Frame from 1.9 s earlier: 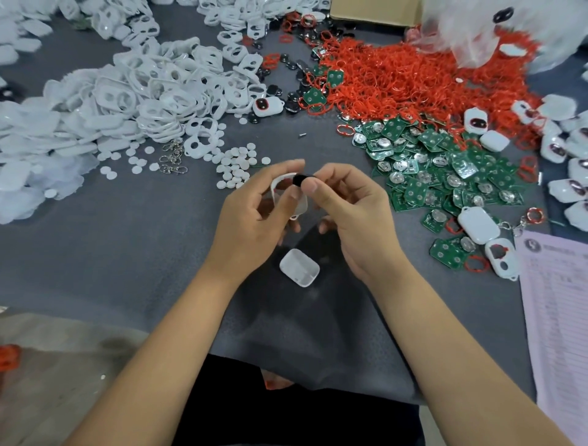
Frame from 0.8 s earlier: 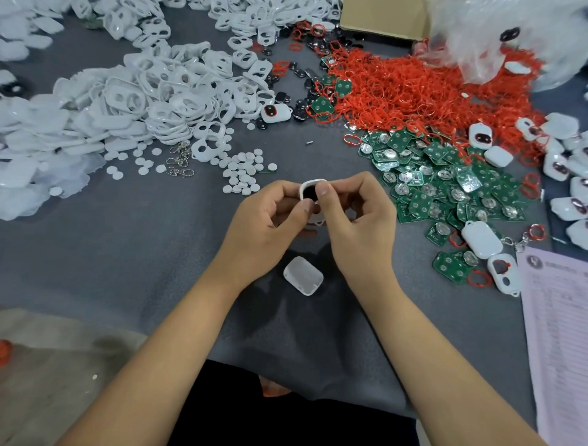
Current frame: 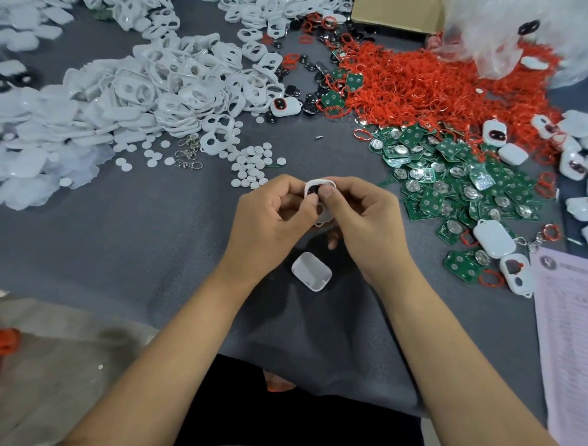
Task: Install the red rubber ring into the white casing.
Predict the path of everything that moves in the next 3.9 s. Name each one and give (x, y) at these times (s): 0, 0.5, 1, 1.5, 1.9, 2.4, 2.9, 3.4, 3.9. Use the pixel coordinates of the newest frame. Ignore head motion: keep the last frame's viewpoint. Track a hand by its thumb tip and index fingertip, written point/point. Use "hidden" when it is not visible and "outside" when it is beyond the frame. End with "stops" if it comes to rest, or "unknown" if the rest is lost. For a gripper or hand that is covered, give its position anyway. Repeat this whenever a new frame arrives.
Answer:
white front casing with holes and loop: (321, 200) (286, 176) (321, 213) (303, 195) (300, 191) (307, 186) (304, 181) stops
dark oval lens insert: (317, 190) (283, 167) (320, 204) (302, 186) (291, 194) (297, 184) (294, 182) stops
small white round button: hidden (315, 209) hidden hidden hidden hidden hidden (327, 177) (312, 183)
left hand: (313, 195)/(317, 195) (277, 172)/(284, 174) (318, 204)/(329, 200) (303, 182)/(314, 184) (294, 193)/(285, 189) (300, 182)/(309, 173) (298, 177)/(308, 172) (290, 175)/(294, 170) (293, 177)/(303, 176)
right hand: (327, 190)/(317, 188) (364, 171)/(347, 171) (398, 206)/(385, 209) (307, 203)/(311, 203) (330, 197)/(340, 196) (346, 209)/(351, 209) (342, 183)/(345, 184) (327, 184)/(329, 175) (318, 184)/(319, 180)

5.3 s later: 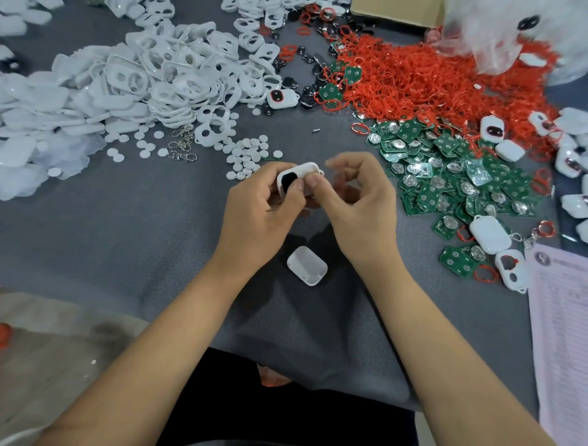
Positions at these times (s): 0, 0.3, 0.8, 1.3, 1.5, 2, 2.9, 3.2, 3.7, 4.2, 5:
white front casing with holes and loop: (300, 178) (308, 184) (306, 182) (307, 185) (306, 186) (305, 186) (317, 202) (309, 193) (215, 178) (218, 187) (299, 182)
dark oval lens insert: (289, 181) (297, 185) (296, 181) (297, 184) (296, 184) (295, 185) (308, 199) (299, 195) (206, 183) (211, 192) (289, 184)
small white round button: hidden hidden hidden hidden hidden hidden (324, 203) (316, 192) (222, 175) (224, 183) (307, 182)
translucent silicone liner: hidden hidden hidden hidden hidden hidden hidden hidden (263, 216) (260, 216) (359, 154)
green circuit board with coin battery: (381, 268) (381, 268) (381, 268) (381, 268) (381, 268) (381, 268) (381, 268) (380, 265) (304, 215) (293, 209) hidden
left hand: (299, 179)/(303, 175) (306, 184)/(310, 177) (300, 181)/(311, 175) (297, 182)/(313, 176) (304, 185)/(312, 180) (304, 184)/(314, 179) (305, 198)/(326, 193) (300, 193)/(320, 185) (188, 178)/(222, 170) (191, 183)/(224, 173) (276, 174)/(307, 172)
right hand: (314, 176)/(327, 171) (319, 177)/(312, 177) (321, 178)/(316, 169) (320, 180)/(317, 179) (320, 181)/(317, 179) (318, 183)/(319, 181) (409, 235)/(401, 235) (375, 272)/(390, 251) (311, 218)/(314, 201) (267, 221)/(274, 214) (362, 159)/(363, 160)

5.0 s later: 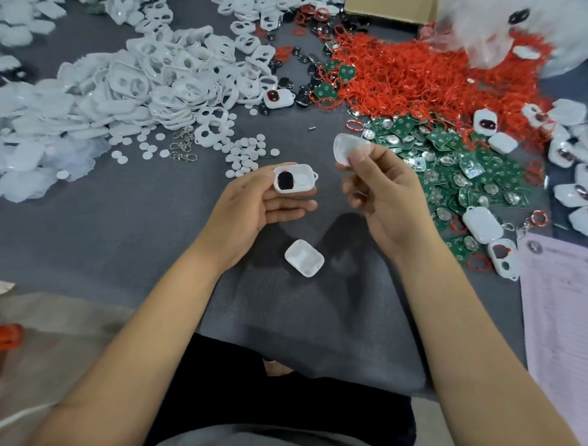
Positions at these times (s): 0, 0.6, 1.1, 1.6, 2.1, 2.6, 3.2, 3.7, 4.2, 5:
white front casing with holes and loop: (295, 178) (294, 183) (295, 183) (295, 183) (297, 184) (305, 187) (307, 187) (307, 188) (299, 188) (299, 189)
dark oval lens insert: (286, 180) (285, 184) (286, 183) (287, 185) (288, 185) (297, 187) (299, 187) (299, 187) (292, 188) (291, 188)
translucent silicone liner: (352, 150) (347, 160) (332, 142) (335, 150) (328, 152) (319, 173) (308, 186) (306, 188) (300, 186) (299, 189)
left hand: (273, 171)/(303, 168) (271, 176)/(301, 170) (272, 174)/(302, 169) (274, 175)/(303, 170) (274, 177)/(302, 172) (287, 179)/(304, 172) (289, 182)/(311, 174) (295, 187)/(309, 178) (296, 192)/(303, 181) (291, 191)/(302, 179)
right hand: (354, 154)/(355, 155) (348, 156)/(343, 165) (383, 134)/(331, 157) (357, 147)/(332, 161) (339, 167)/(342, 157) (331, 165)/(328, 157) (319, 172)/(317, 170) (314, 173)/(314, 174) (309, 183)/(310, 167) (317, 180)/(310, 180)

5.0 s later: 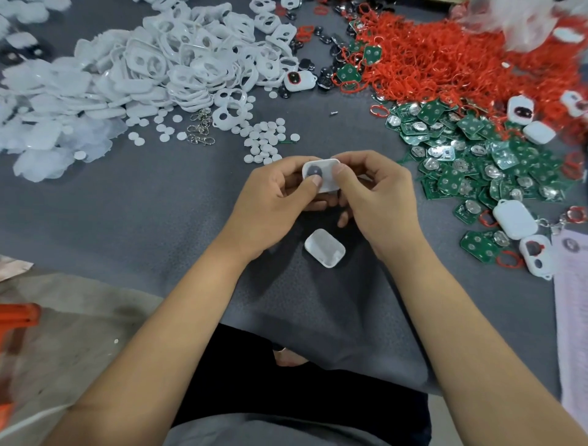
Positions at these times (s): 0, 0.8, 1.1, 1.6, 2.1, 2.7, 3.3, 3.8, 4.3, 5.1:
white front casing with holes and loop: (322, 176) (291, 162) (273, 162) (292, 168) (293, 175) (325, 212) (321, 208) stops
dark oval lens insert: (314, 174) (282, 167) (286, 171) (292, 178) hidden hidden (313, 210) stops
translucent silicone liner: (322, 176) (291, 162) (273, 162) (292, 168) (293, 175) (325, 213) (321, 208) stops
green circuit board with coin battery: hidden (314, 200) (307, 193) (352, 158) (333, 161) (362, 153) (341, 157) (333, 164) (330, 159) (334, 166)
left hand: (313, 178)/(325, 166) (307, 159)/(310, 159) (285, 148)/(286, 153) (290, 151)/(307, 150) (305, 160)/(309, 157) (333, 193)/(337, 193) (332, 148)/(340, 149) (327, 157)/(333, 162) (324, 151)/(333, 156) (327, 156)/(335, 160)
right hand: (340, 167)/(333, 167) (363, 170)/(353, 174) (316, 186)/(312, 174) (355, 157)/(355, 147) (346, 160)/(344, 153) (373, 152)/(371, 149) (352, 157)/(348, 158) (350, 166)/(341, 168) (347, 161)/(339, 163) (345, 160)/(342, 165)

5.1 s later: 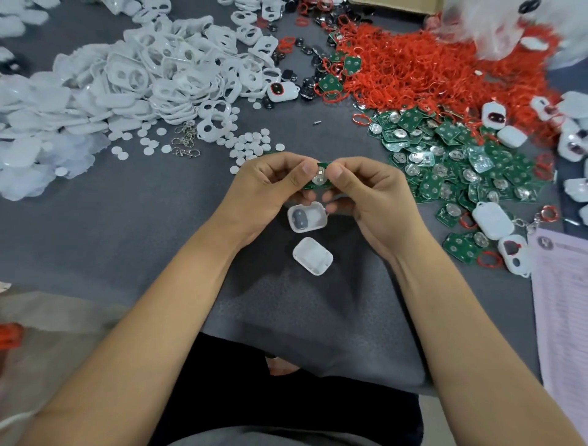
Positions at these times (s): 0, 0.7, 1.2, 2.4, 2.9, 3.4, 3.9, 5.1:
green circuit board with coin battery: (318, 177) (313, 173) (315, 171) (306, 155) (316, 165) (321, 177) (318, 203) (307, 211)
left hand: (311, 166)/(320, 170) (309, 163)/(320, 172) (306, 163)/(316, 166) (295, 158)/(306, 148) (304, 167)/(307, 159) (305, 170)/(311, 167) (300, 232)/(296, 197) (303, 229)/(294, 202)
right hand: (329, 170)/(326, 175) (326, 169)/(320, 170) (328, 172)/(319, 174) (342, 159)/(337, 161) (333, 176)/(339, 146) (327, 189)/(331, 168) (328, 214)/(325, 195) (321, 210)/(313, 196)

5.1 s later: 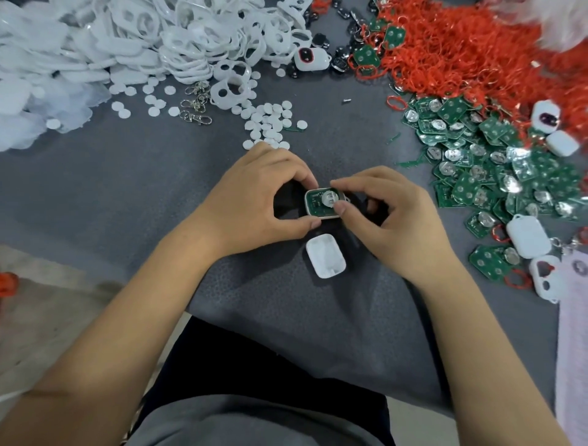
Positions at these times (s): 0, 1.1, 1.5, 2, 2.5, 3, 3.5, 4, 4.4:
white front casing with holes and loop: (325, 203) (348, 176) (340, 176) (340, 176) (335, 175) (312, 158) (321, 169) stops
green circuit board with coin battery: (325, 202) (347, 177) (339, 177) (339, 176) (333, 174) (311, 160) (321, 171) stops
white back cover: (325, 256) (325, 256) (325, 256) (325, 256) (325, 256) (346, 235) (443, 170) (424, 174) (408, 172)
left hand: (318, 222)/(312, 190) (340, 200)/(332, 167) (323, 174)/(331, 164) (322, 171)/(330, 166) (333, 175)/(339, 160) (307, 162)/(309, 157) (316, 174)/(320, 165) stops
right hand: (342, 203)/(334, 186) (355, 165)/(344, 172) (353, 165)/(341, 165) (346, 174)/(342, 162) (349, 170)/(345, 150) (327, 247)/(343, 237) (409, 172)/(409, 168) (433, 139)/(407, 179) (405, 164)/(388, 154)

